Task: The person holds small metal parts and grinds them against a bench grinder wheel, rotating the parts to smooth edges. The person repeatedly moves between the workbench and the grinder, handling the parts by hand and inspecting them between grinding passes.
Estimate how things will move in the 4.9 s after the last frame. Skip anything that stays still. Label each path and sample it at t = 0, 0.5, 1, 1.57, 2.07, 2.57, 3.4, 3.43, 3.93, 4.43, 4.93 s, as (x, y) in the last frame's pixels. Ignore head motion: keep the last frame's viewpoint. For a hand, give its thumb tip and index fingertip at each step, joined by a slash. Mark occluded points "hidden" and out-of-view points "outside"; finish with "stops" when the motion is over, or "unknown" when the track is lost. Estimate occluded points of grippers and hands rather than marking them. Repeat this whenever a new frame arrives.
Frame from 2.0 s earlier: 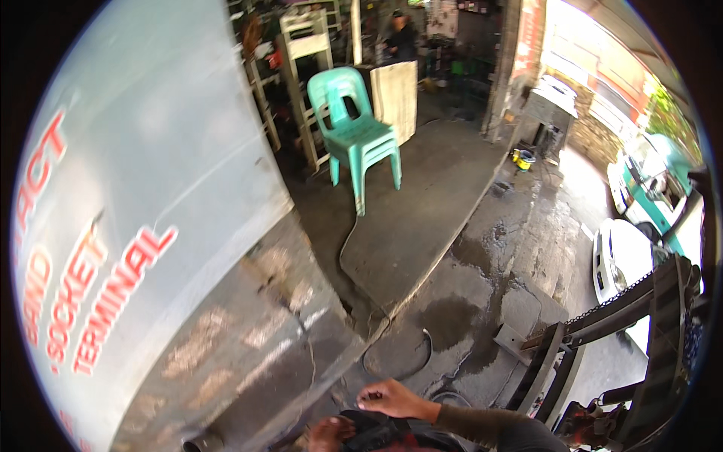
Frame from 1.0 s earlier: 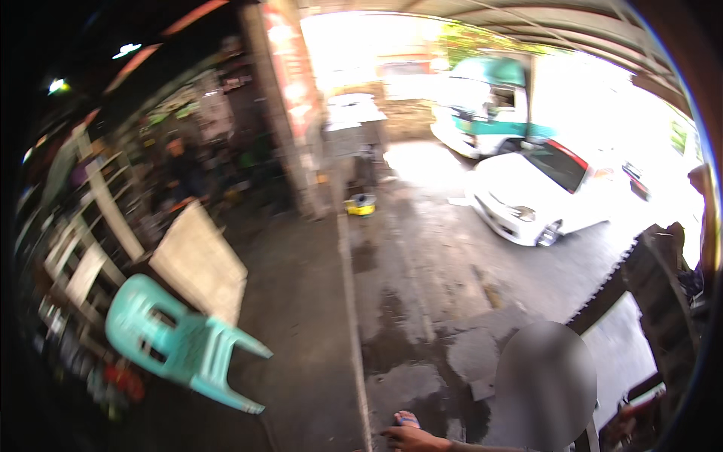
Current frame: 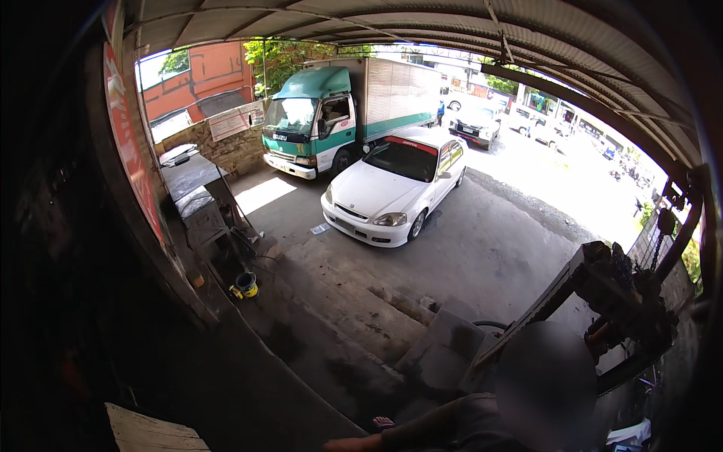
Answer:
small copper-colored metal pin: hidden (205, 412) (134, 377) (87, 375) (74, 376) (74, 387) (70, 399) (70, 398) (72, 402) (75, 404) (79, 406)
left hand: outside (207, 420)/(208, 415) (139, 384)/(136, 381) (89, 378)/(87, 379) (74, 374)/(73, 376) (73, 386)/(74, 393) (70, 396)/(71, 402) (70, 396)/(70, 402) (71, 400)/(75, 406) (74, 402)/(77, 408) (78, 405)/(81, 409)
right hand: outside (211, 414)/(202, 409) (134, 375)/(127, 370) (89, 374)/(85, 370) (73, 372)/(77, 373) (73, 384)/(76, 387) (68, 395)/(71, 400) (68, 396)/(71, 399) (68, 399)/(72, 403) (72, 403)/(76, 401) (75, 406)/(79, 402)

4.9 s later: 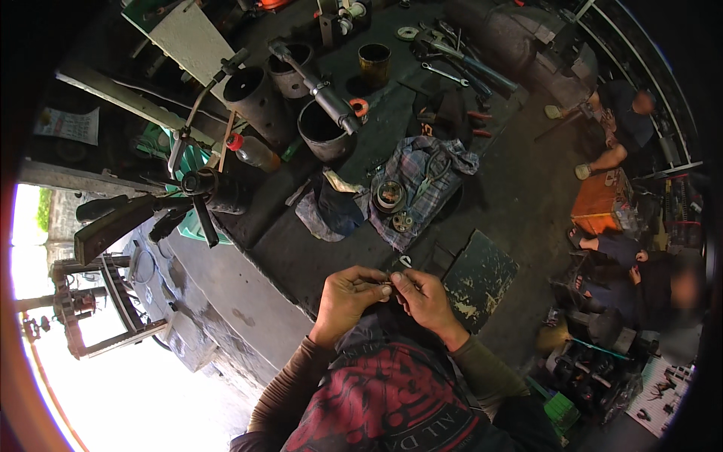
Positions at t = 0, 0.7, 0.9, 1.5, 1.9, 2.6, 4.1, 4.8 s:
small copper-colored metal pin: (387, 282) (391, 269) (389, 267) (376, 185) (380, 188) (385, 187) (286, 316) hidden
round metal end cap with holes: (401, 221) (401, 221) (401, 221) (401, 221) (401, 221) (401, 221) (273, 327) (254, 354)
left hand: (384, 287)/(383, 276) (387, 273)/(385, 262) (388, 273)/(385, 262) (376, 191)/(370, 178) (378, 195)/(375, 183) (377, 189)/(377, 182) (283, 327)/(284, 311) (267, 347)/(260, 332)
right hand: (396, 275)/(394, 292) (398, 262)/(396, 274) (399, 257)/(395, 275) (416, 242)/(414, 246) (411, 237)/(417, 222) (395, 229)/(411, 210) (299, 310)/(301, 306) (274, 334)/(265, 323)

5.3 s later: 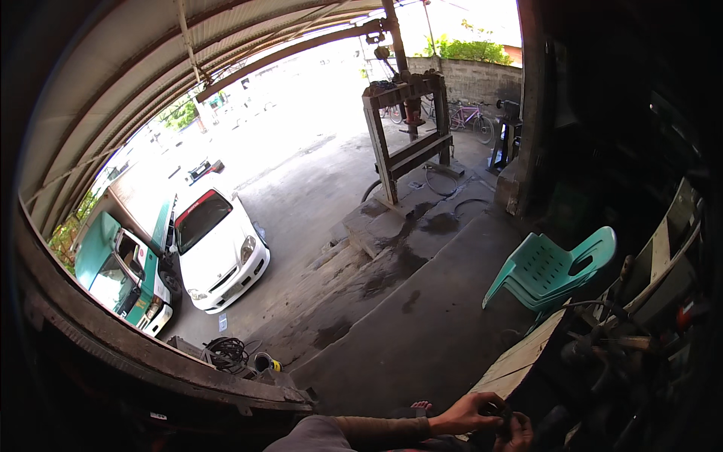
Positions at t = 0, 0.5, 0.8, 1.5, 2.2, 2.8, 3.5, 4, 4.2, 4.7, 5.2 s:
round metal end cap with holes: (503, 414) (513, 434) (513, 431) (512, 425) (507, 435) (507, 432) (509, 429) (510, 418) (509, 419) (511, 421) (510, 425)
left hand: (498, 421)/(502, 408) (506, 432)/(511, 419) (508, 433)/(515, 421) (505, 427)/(510, 417) (504, 430)/(508, 419) (500, 430)/(506, 419) (503, 428)/(508, 415) (502, 419)/(507, 413) (505, 409)/(510, 414) (509, 413)/(513, 419) (508, 417)/(512, 423)
right hand: (505, 421)/(510, 412) (517, 431)/(516, 427) (515, 433)/(518, 427) (511, 429)/(516, 422) (517, 432)/(511, 429) (517, 430)/(513, 429) (520, 428)/(516, 426) (517, 428)/(518, 425) (519, 431)/(521, 424) (508, 430)/(514, 424) (507, 432)/(509, 430)

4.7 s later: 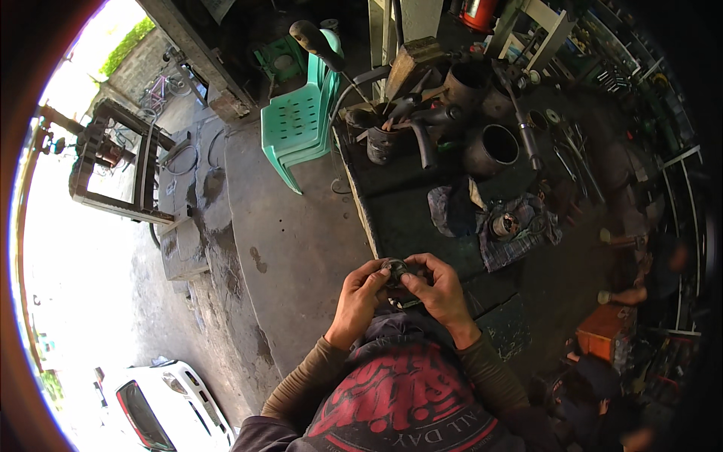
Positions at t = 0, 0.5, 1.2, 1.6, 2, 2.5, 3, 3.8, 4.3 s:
small copper-colored metal pin: hidden hidden hidden hidden hidden hidden (460, 274) (505, 280) (492, 279)
round metal end cap with holes: (396, 271) (400, 274) (407, 280) (407, 285) (402, 284) (409, 283) (422, 264) (483, 250) (480, 248)
left hand: (384, 269)/(397, 265) (389, 273)/(404, 266) (398, 281)/(411, 274) (391, 279)/(413, 271) (387, 277)/(411, 271) (417, 281)/(420, 267) (445, 273)/(438, 256) (493, 263)/(490, 245) (492, 281)/(485, 257)
right hand: (406, 278)/(405, 266) (408, 280)/(409, 273) (415, 285)/(416, 281) (427, 283)/(416, 276) (419, 290)/(411, 279) (426, 287)/(425, 277) (465, 283)/(465, 276) (516, 290)/(521, 277) (496, 292)/(506, 273)

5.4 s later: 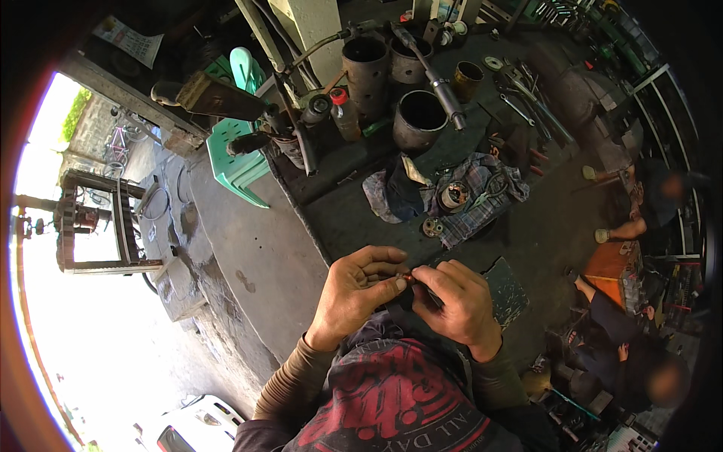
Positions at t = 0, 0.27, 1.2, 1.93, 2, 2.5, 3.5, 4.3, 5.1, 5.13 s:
small copper-colored metal pin: (407, 276) (404, 277) (409, 278) (480, 271) (478, 271) (436, 267) (207, 338) (117, 269) (93, 179) (92, 175)
left hand: (402, 281)/(400, 254) (397, 281)/(398, 255) (387, 273)/(390, 252) (411, 244)/(420, 226) (409, 244)/(418, 226) (419, 266)/(420, 254) (202, 341)/(209, 338) (126, 269)/(128, 264) (92, 183)/(96, 180) (91, 178)/(95, 175)
right hand: (418, 291)/(419, 271) (415, 292)/(415, 270) (425, 286)/(426, 271) (483, 280)/(490, 272) (483, 279)/(489, 271) (443, 276)/(446, 263) (198, 321)/(186, 313) (105, 272)/(104, 271) (92, 180)/(92, 175) (92, 175)/(92, 171)

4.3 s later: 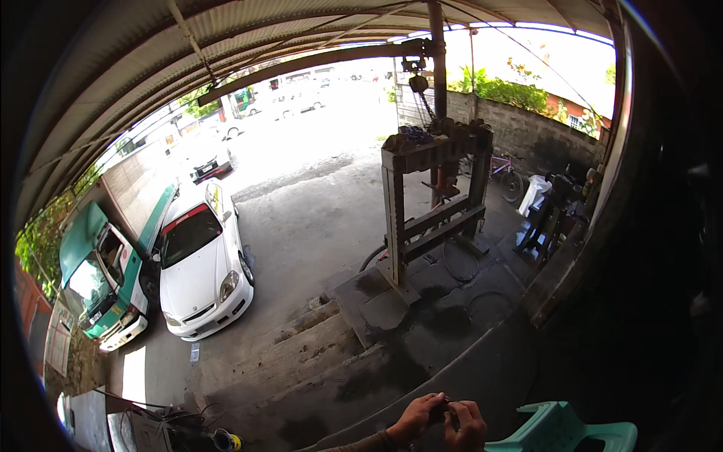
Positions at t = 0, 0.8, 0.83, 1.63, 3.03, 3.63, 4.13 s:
small copper-colored metal pin: (446, 406) (538, 249) (541, 243) (536, 212) (541, 182) stops
left hand: (438, 396)/(446, 401) (534, 248)/(536, 253) (537, 243)/(539, 247) (534, 209)/(534, 213) (540, 180)/(540, 183) stops
right hand: (450, 414)/(451, 405) (539, 251)/(544, 246) (542, 245)/(546, 241) (536, 213)/(538, 213) (551, 197)/(555, 196) (545, 184)/(546, 185) (546, 184)/(546, 185)

